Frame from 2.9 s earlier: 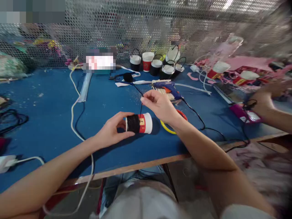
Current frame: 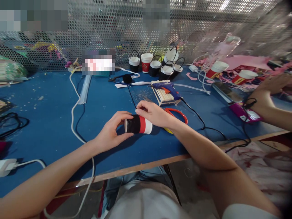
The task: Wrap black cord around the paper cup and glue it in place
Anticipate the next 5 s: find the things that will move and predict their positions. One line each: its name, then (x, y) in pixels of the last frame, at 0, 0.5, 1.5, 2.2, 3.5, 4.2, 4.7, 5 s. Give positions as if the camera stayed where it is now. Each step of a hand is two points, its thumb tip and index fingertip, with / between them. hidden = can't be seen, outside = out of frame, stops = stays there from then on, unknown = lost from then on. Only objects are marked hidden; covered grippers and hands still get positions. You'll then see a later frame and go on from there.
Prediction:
red and white paper cup wrapped in black cord: (139, 125) (140, 128) (135, 119) (131, 114) (129, 113) (131, 115) (133, 117) (133, 117)
blue hot glue gun: (167, 88) (167, 88) (168, 81) (158, 101) (156, 109) stops
black cord: (134, 102) (127, 102) (127, 95) stops
left hand: (132, 134)/(134, 119) (134, 138)/(139, 120) (130, 129)/(131, 114) (126, 122)/(128, 110) (126, 120)/(125, 107) (127, 124)/(128, 111) (127, 125)/(130, 115) (128, 125)/(130, 115)
right hand: (136, 110)/(138, 113) (130, 114)/(131, 116) (170, 91)/(173, 85) (153, 110)/(155, 113) (153, 116)/(153, 113) (154, 113)/(154, 115) stops

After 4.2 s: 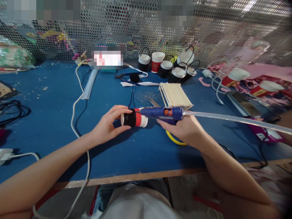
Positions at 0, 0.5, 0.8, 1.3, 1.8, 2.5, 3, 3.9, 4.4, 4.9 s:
red and white paper cup wrapped in black cord: (135, 118) (136, 121) (136, 121) (134, 117) (133, 116) (136, 120) (137, 121) (136, 119) (136, 120) (139, 123)
blue hot glue gun: (165, 114) (165, 113) (165, 113) (166, 116) (163, 120) (164, 113) (162, 111) (182, 82) (174, 90) (183, 94)
left hand: (129, 128)/(132, 113) (129, 128)/(134, 118) (129, 128)/(133, 118) (128, 127)/(132, 113) (129, 125)/(130, 110) (129, 128)/(133, 117) (128, 128)/(134, 120) (129, 127)/(132, 116) (129, 129)/(133, 118) (130, 132)/(137, 124)
right hand: (160, 120)/(160, 120) (160, 119)/(158, 119) (160, 119)/(159, 120) (162, 123)/(163, 124) (162, 125)/(160, 127) (161, 120)/(161, 122) (157, 118)/(159, 119) (181, 88)/(186, 98) (178, 93)/(184, 93) (129, 107)/(133, 113)

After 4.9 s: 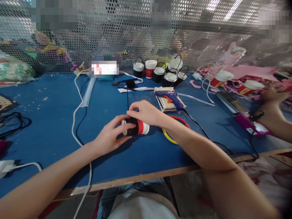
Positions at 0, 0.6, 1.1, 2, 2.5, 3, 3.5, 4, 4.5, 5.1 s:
red and white paper cup wrapped in black cord: (136, 127) (137, 129) (139, 130) (136, 129) (136, 127) (138, 132) (138, 133) (135, 126) (134, 122) (133, 122)
blue hot glue gun: (169, 97) (169, 97) (169, 97) (169, 97) (169, 97) (169, 97) (169, 97) (169, 95) (167, 92) (160, 110)
black cord: (128, 102) (139, 101) (135, 104) (134, 103) (134, 102) (134, 104) (132, 101) stops
left hand: (129, 135)/(135, 127) (131, 138)/(134, 120) (130, 139)/(135, 125) (131, 139)/(131, 120) (131, 136)/(130, 120) (131, 141)/(135, 126) (130, 141)/(136, 125) (128, 135)/(133, 121) (128, 131)/(131, 120) (125, 130)/(131, 123)
right hand: (127, 112)/(130, 117) (138, 103)/(143, 108) (134, 111)/(138, 115) (134, 111)/(140, 116) (134, 112)/(140, 116) (131, 115)/(137, 118) (151, 99)/(146, 101) (173, 102)/(173, 101) (169, 105)/(168, 104) (155, 121)/(157, 123)

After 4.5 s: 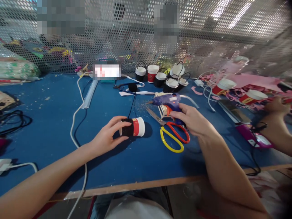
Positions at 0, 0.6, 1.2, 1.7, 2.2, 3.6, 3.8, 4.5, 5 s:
blue hot glue gun: (167, 100) (159, 118) (159, 122) (159, 123) (159, 124) (156, 128) (156, 128) (159, 126) (158, 125)
left hand: (126, 135)/(130, 125) (124, 134)/(130, 127) (124, 134)/(130, 129) (124, 134)/(131, 129) (123, 134)/(130, 126) (126, 133)/(127, 119) (126, 132)/(127, 119) (127, 138)/(129, 124) (128, 140)/(132, 129)
right hand: (169, 112)/(168, 110) (154, 128)/(156, 129) (155, 131)/(158, 132) (155, 131)/(156, 130) (160, 132)/(153, 133) (157, 131)/(154, 134) (158, 132)/(154, 135) (167, 131)/(153, 133) (154, 130)/(156, 132)

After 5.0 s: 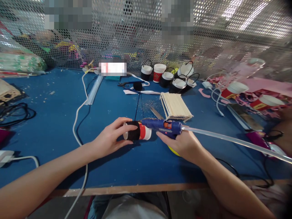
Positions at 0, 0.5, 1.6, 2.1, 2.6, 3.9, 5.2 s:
red and white paper cup wrapped in black cord: (138, 131) (135, 127) (134, 125) (136, 127) (138, 129) (138, 131) (141, 139)
blue hot glue gun: (164, 126) (166, 128) (166, 130) (167, 128) (170, 120) (180, 106) (180, 106)
black cord: (137, 106) (137, 106) (137, 106) (137, 106) (137, 106) (137, 104) (146, 106)
left hand: (131, 140)/(136, 128) (130, 135)/(132, 121) (131, 134)/(131, 119) (131, 138)/(134, 124) (131, 139)/(135, 128) (130, 139)/(137, 131) (134, 149)/(137, 129)
right hand: (160, 131)/(161, 133) (167, 135)/(159, 136) (174, 139)/(158, 138) (174, 135)/(158, 135) (161, 128)/(163, 127) (133, 114)/(137, 121) (143, 109)/(147, 113)

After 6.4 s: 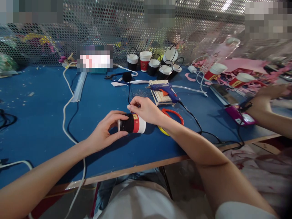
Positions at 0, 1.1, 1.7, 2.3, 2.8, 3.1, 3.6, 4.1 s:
left hand: (125, 133)/(128, 119) (125, 132)/(127, 119) (128, 137)/(131, 119) (125, 131)/(126, 115) stops
right hand: (128, 106)/(131, 109) (128, 109)/(130, 111) (126, 106)/(128, 110) (176, 78)/(175, 84) (239, 35)/(176, 58) (229, 37)/(185, 56) (213, 54)/(186, 63) (204, 59)/(183, 70)

